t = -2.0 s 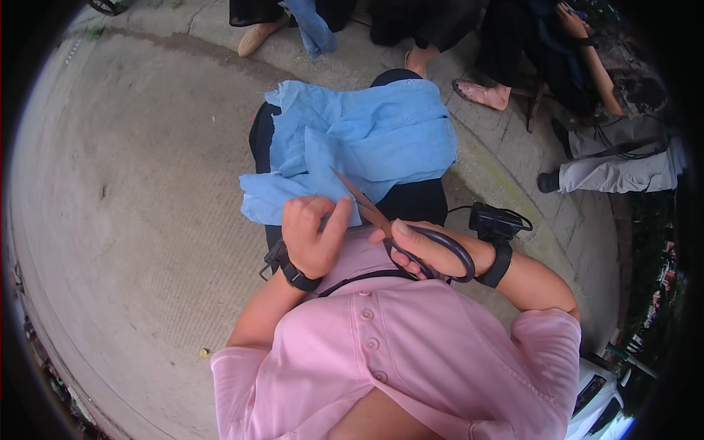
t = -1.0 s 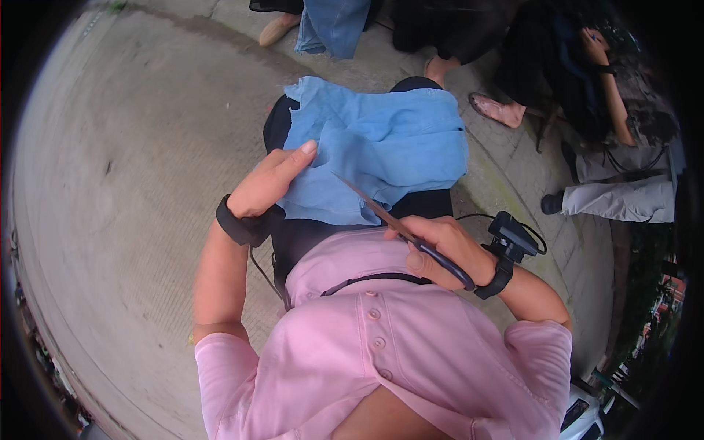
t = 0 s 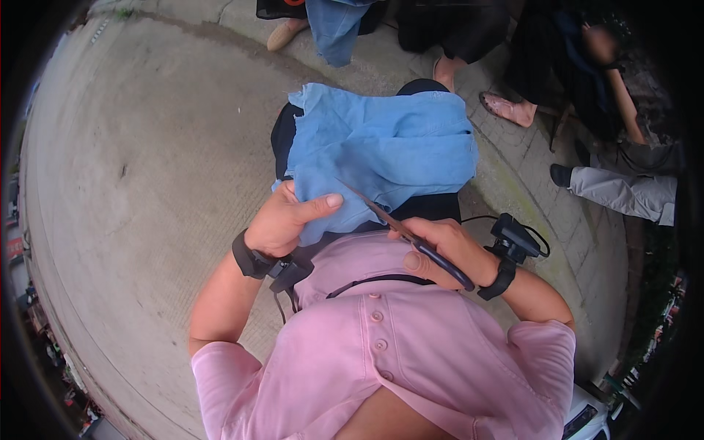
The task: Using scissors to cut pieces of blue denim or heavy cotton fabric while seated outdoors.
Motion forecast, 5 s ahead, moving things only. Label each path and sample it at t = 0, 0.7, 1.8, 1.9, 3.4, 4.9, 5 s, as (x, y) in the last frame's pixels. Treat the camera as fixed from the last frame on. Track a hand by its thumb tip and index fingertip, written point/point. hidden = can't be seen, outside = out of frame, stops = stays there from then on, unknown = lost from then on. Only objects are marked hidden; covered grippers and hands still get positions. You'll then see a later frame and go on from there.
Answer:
black-handled rusty scissors: (407, 233) (422, 233) (420, 226) (422, 226) (482, 143) (426, 261) (425, 259)
left hand: (337, 197)/(347, 186) (330, 184)/(341, 168) (334, 221)/(338, 174) (324, 216)/(331, 170) (301, 197)/(318, 164) (371, 218)/(360, 174) (371, 219)/(360, 175)
right hand: (404, 262)/(396, 233) (422, 252)/(404, 238) (421, 243)/(404, 234) (424, 241)/(404, 234) (455, 152)/(454, 130) (424, 277)/(407, 254) (418, 276)/(402, 246)

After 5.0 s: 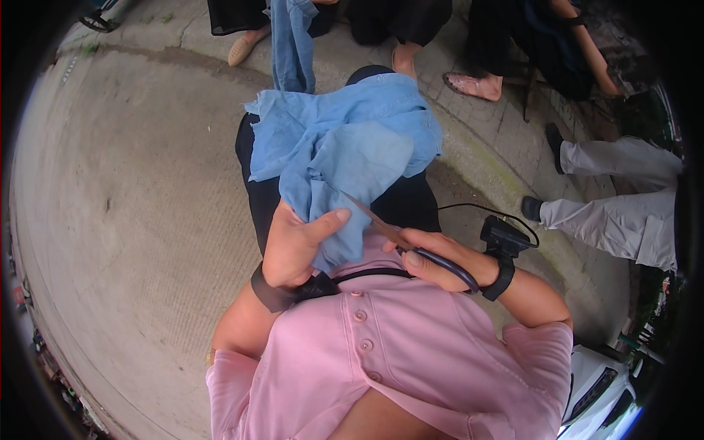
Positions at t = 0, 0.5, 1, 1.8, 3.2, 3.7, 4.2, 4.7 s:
right hand: (402, 262)/(382, 235) (409, 268)/(392, 253) (401, 258)/(394, 256) (396, 262)/(380, 245) (402, 249)/(385, 247) (402, 259)/(384, 246) (400, 267)/(387, 241) (396, 268)/(377, 236)

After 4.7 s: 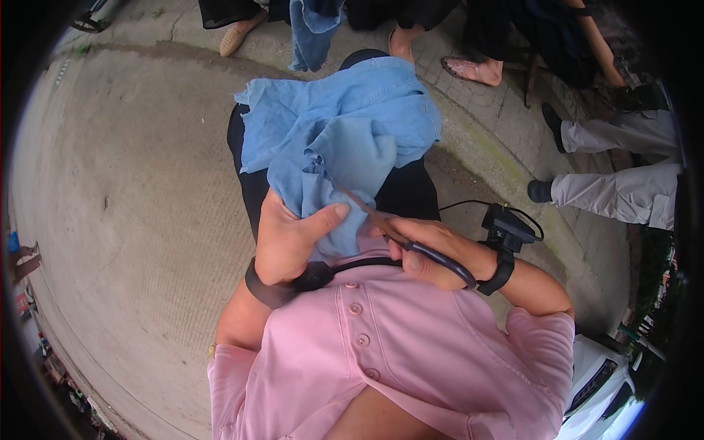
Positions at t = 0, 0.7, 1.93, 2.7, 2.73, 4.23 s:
light blue denim fabric: (337, 139) (335, 136) (331, 136) (332, 136) (332, 134) (331, 121)
black-handled rusty scissors: (400, 239) (395, 232) (393, 234) (389, 231) (387, 228) (386, 203)
left hand: (344, 210)/(327, 167) (341, 207)/(326, 165) (348, 213)/(341, 182) (344, 215)/(332, 170) (345, 214)/(331, 167) (336, 177)/(322, 148)
right hand: (396, 266)/(377, 231) (394, 255)/(385, 235) (399, 254)/(371, 228) (399, 250)/(369, 225) (399, 250)/(366, 221) (377, 223)/(391, 216)

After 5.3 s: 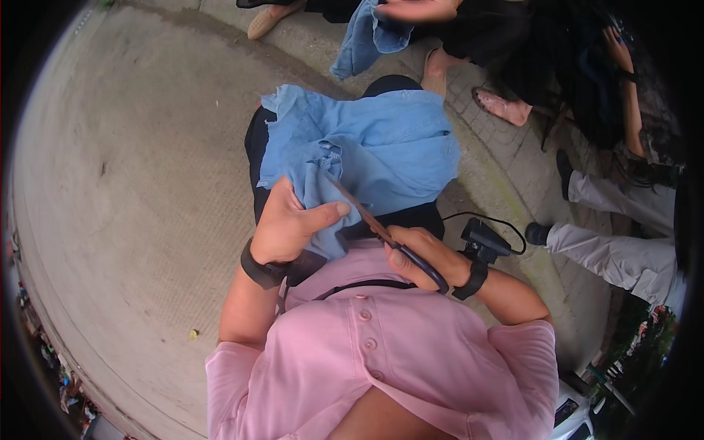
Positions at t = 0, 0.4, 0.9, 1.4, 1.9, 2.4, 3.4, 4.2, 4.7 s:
left hand: (345, 208)/(339, 178) (344, 211)/(338, 174) (346, 215)/(342, 179) (346, 218)/(345, 184) (342, 200)/(333, 168) (344, 199)/(335, 170) (347, 205)/(337, 174) (344, 206)/(332, 170) (343, 200)/(331, 164)
right hand: (385, 260)/(396, 255) (389, 263)/(394, 256) (383, 257)/(394, 256) (383, 251)/(395, 261) (379, 256)/(397, 252) (386, 260)/(390, 250) (385, 260)/(391, 249) (382, 264)/(396, 255) (375, 262)/(400, 240)

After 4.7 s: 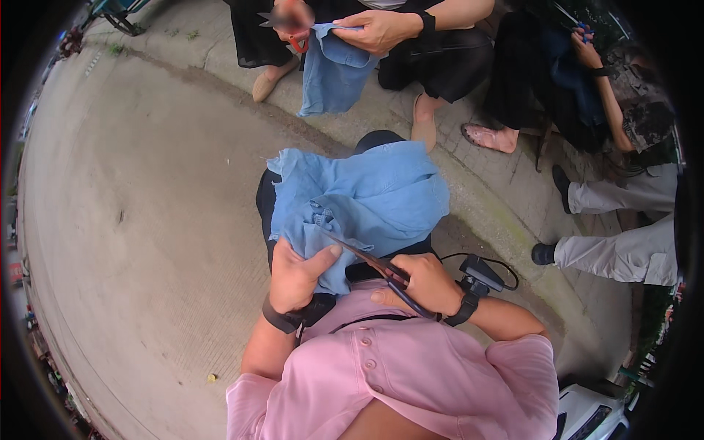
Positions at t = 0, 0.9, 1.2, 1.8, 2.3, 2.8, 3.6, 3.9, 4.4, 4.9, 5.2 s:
light blue denim fabric: (352, 205) (337, 200) (340, 204) (345, 195) (336, 201) (336, 199) (329, 213) (332, 216) (336, 212) stops
black-handled rusty scissors: (385, 275) (352, 227) (368, 245) (392, 228) (379, 232) stops
orange-handled scissors: (295, 36) (295, 36) (295, 36) (295, 36) (295, 36) outside (415, 264) (384, 272) (396, 280) (405, 303) (399, 304)
left hand: (339, 249)/(327, 218) (299, 209)/(302, 191) (313, 218)/(314, 204) (266, 207)/(268, 200) (263, 227)/(266, 211) (273, 226)/(278, 208) (295, 241)/(297, 220) (307, 255)/(306, 229) (318, 256)/(314, 229) (322, 262)/(317, 238) (330, 269)/(322, 247)
right hand: (374, 300)/(396, 279) (341, 260)/(367, 241) (355, 266)/(375, 252) (389, 252)/(409, 225) (372, 74)/(373, 49) outside (427, 215)/(397, 255) (434, 239)/(380, 270) (429, 295)/(397, 280) (432, 316)/(410, 312) (412, 313)/(406, 314)

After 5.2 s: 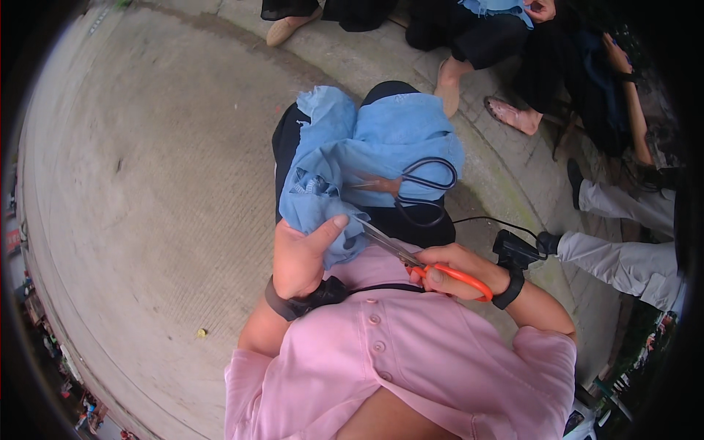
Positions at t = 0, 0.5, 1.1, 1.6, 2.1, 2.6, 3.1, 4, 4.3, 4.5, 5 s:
light blue denim fabric: (360, 159) (360, 161) (357, 163) (357, 164) (353, 165) (349, 163) (341, 164) stops
orange-handled scissors: (418, 264) (402, 248) (396, 251) (394, 242) (396, 246) (397, 244) (391, 234) (372, 234) (372, 233) (368, 230) (375, 237)
left hand: (343, 218)/(337, 193) (347, 224)/(344, 203) (343, 228)/(342, 206) (346, 237)/(344, 209) (333, 219)/(329, 198) (330, 219)/(327, 193) (291, 203)/(297, 182) (313, 215)/(304, 180) (325, 223)/(310, 178) (335, 230)/(316, 178) (298, 217)/(301, 196)
right hand: (426, 276)/(415, 276) (404, 267)/(387, 248) (392, 272)/(393, 259) (392, 264)/(375, 232) (395, 272)/(374, 227) (389, 267)/(387, 245) (392, 257)/(374, 228) (370, 248)/(357, 238) (369, 245)/(356, 237) (364, 240)/(358, 241) (363, 258)/(362, 238)

